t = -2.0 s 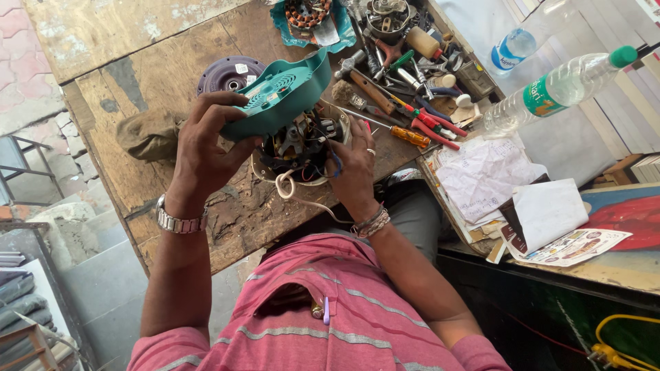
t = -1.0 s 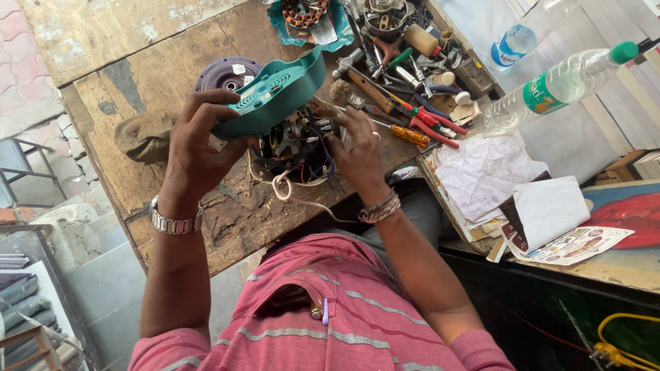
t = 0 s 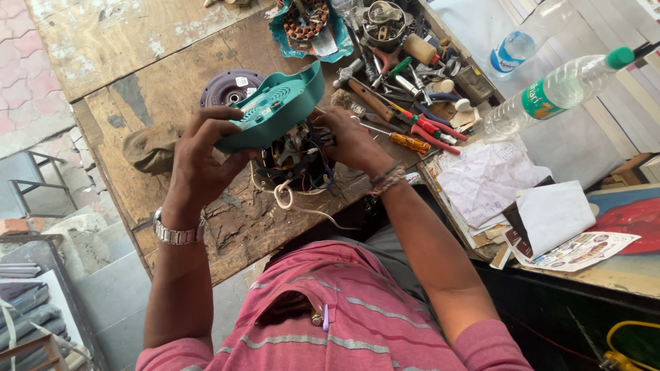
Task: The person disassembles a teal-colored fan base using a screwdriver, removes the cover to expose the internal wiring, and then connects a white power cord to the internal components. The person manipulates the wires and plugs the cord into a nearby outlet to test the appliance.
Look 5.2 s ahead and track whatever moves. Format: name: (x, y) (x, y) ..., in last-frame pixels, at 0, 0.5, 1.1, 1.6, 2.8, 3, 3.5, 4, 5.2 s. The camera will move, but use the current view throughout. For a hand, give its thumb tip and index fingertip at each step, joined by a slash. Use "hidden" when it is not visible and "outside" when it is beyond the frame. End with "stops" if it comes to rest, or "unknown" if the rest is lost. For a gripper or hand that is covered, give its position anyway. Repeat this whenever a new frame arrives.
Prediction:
teal plastic base cover: (273, 107) (280, 104) (260, 116) (254, 95) stops
white power cord with plug: (313, 212) (313, 212) (313, 212) (311, 216) (297, 219) (288, 221) (330, 306) (303, 207) (338, 339)
left hand: (256, 153)/(238, 131) (274, 156)/(262, 135) (252, 165)/(237, 137) (322, 247)/(324, 240) (341, 243)/(344, 237) (336, 253)/(336, 250) (355, 270)/(335, 256) (218, 270)/(237, 258) (213, 242)/(192, 229)
right hand: (325, 154)/(311, 116) (358, 146)/(363, 125) (369, 195)/(373, 181) (347, 238)/(351, 231) (345, 239)/(342, 224) (338, 248)/(334, 237) (399, 221)/(396, 210) (409, 211)/(409, 203) outside

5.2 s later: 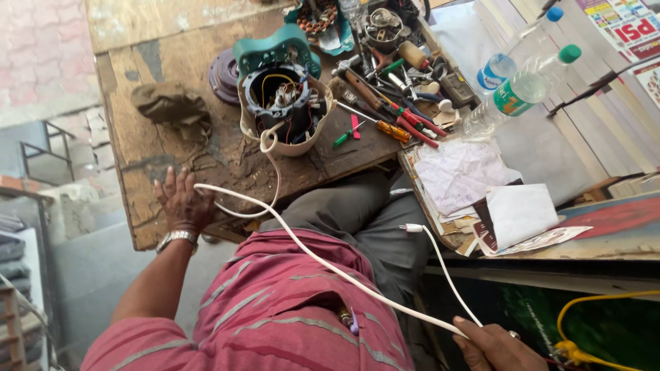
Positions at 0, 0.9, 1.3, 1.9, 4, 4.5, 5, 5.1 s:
white power cord with plug: (309, 253) (279, 188) (257, 178) (304, 187) outside (236, 244) (110, 108) (110, 108)
left hand: (209, 185)/(192, 170) (197, 167)/(176, 148) (183, 155)/(155, 131) (236, 138)/(225, 140) unknown
right hand: (458, 339)/(462, 315) (387, 248)/(387, 225) (342, 218)/(342, 200) (365, 203)/(365, 192) outside unknown

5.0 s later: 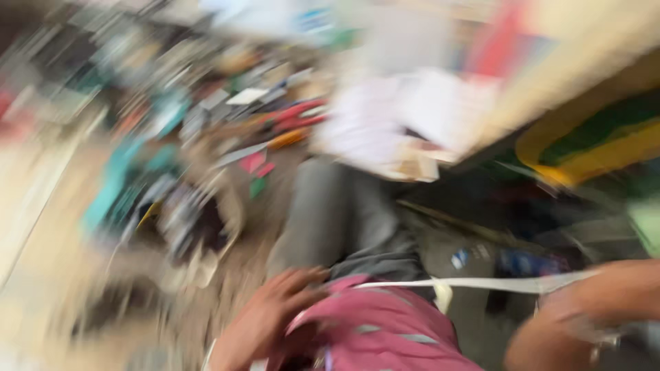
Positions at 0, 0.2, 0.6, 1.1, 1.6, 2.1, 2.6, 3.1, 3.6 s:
cream motor housing with wiring: (180, 218) (180, 218) (180, 218) (126, 222) (135, 221) (136, 227) (142, 222) (149, 219) (156, 218)
left hand: (317, 328)/(326, 293) (313, 325)/(315, 300) (151, 299)/(149, 289) (170, 266)/(167, 250) (167, 267)/(163, 251) (162, 271)/(157, 255) stops
right hand: (579, 206)/(590, 189) (348, 202)/(340, 188) (231, 158)/(226, 162) (218, 158)/(218, 165) (218, 160)/(216, 163) (201, 161)/(198, 161) (214, 176)/(204, 166) (213, 154)/(212, 170) (209, 157)/(207, 162)

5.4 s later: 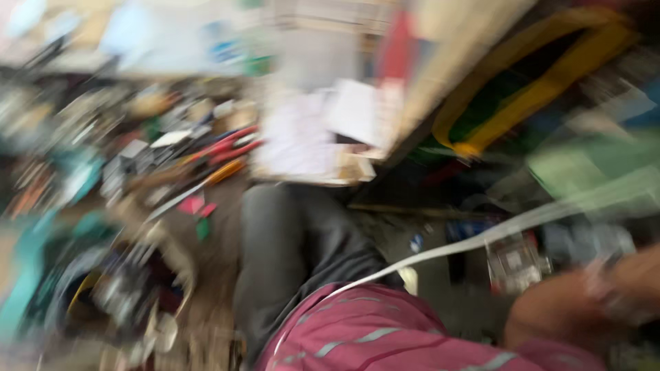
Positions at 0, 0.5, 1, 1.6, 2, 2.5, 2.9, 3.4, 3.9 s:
white power cord with plug: (454, 247) (516, 229) (399, 277) (363, 203) (302, 230) (298, 228) (305, 224) (287, 218) (253, 205)
small green-handled screwdriver: (203, 226) (203, 226) (203, 226) (203, 226) (190, 228) (197, 166) (221, 231) (210, 207) (165, 187)

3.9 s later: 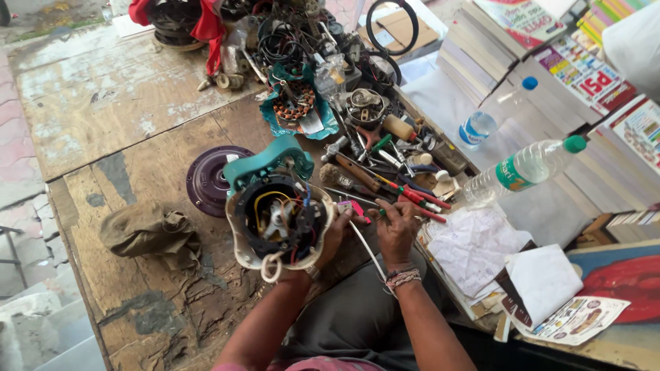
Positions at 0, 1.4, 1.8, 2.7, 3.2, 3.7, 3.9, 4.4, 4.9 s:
white power cord with plug: (371, 254) (370, 252) (369, 252) (358, 248) (358, 253) (354, 252) stops
small green-handled screwdriver: (379, 213) (355, 204) (347, 201) (346, 188) (376, 202) (362, 209) stops
left hand: (349, 208)/(354, 212) (339, 207)/(342, 204) stops
right hand: (369, 209)/(379, 199) (347, 199)/(355, 198) (345, 202)/(356, 206) (342, 197)/(336, 186) (366, 198)/(372, 195) (352, 207)/(361, 204) (351, 207)/(359, 204) (348, 206)/(355, 199) (349, 204)/(356, 192)

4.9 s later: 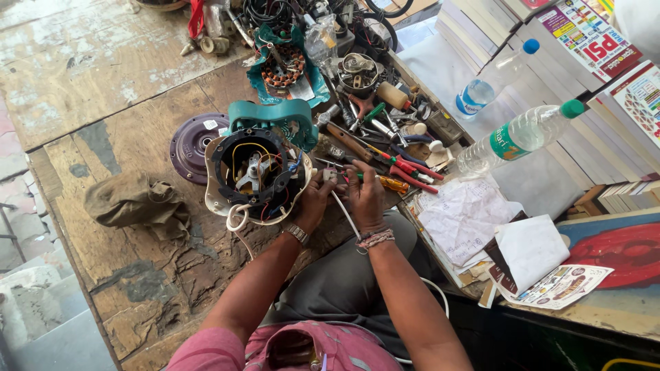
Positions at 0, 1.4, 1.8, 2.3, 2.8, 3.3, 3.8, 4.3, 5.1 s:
white power cord with plug: (351, 221) (356, 231) (356, 230) (353, 227) (358, 236) (359, 238) (356, 234) (359, 246) (334, 211)
small green-handled screwdriver: (357, 176) hidden hidden hidden hidden hidden (348, 194) (351, 208) (340, 198)
left hand: (336, 175)/(340, 168) (332, 175)/(335, 168) (333, 175)/(337, 168) (333, 176)/(336, 170) (333, 177)/(336, 174) (332, 177)/(335, 173) (329, 177)/(332, 174) (309, 173)/(327, 172) (321, 178)/(323, 174)
right hand: (347, 171)/(354, 160) (331, 172)/(338, 153) (330, 173)/(334, 155) (336, 169)/(341, 158) (330, 177)/(332, 160) (333, 176)/(334, 163) (338, 197)/(343, 183) (334, 207)/(332, 204) (334, 201)/(339, 192)

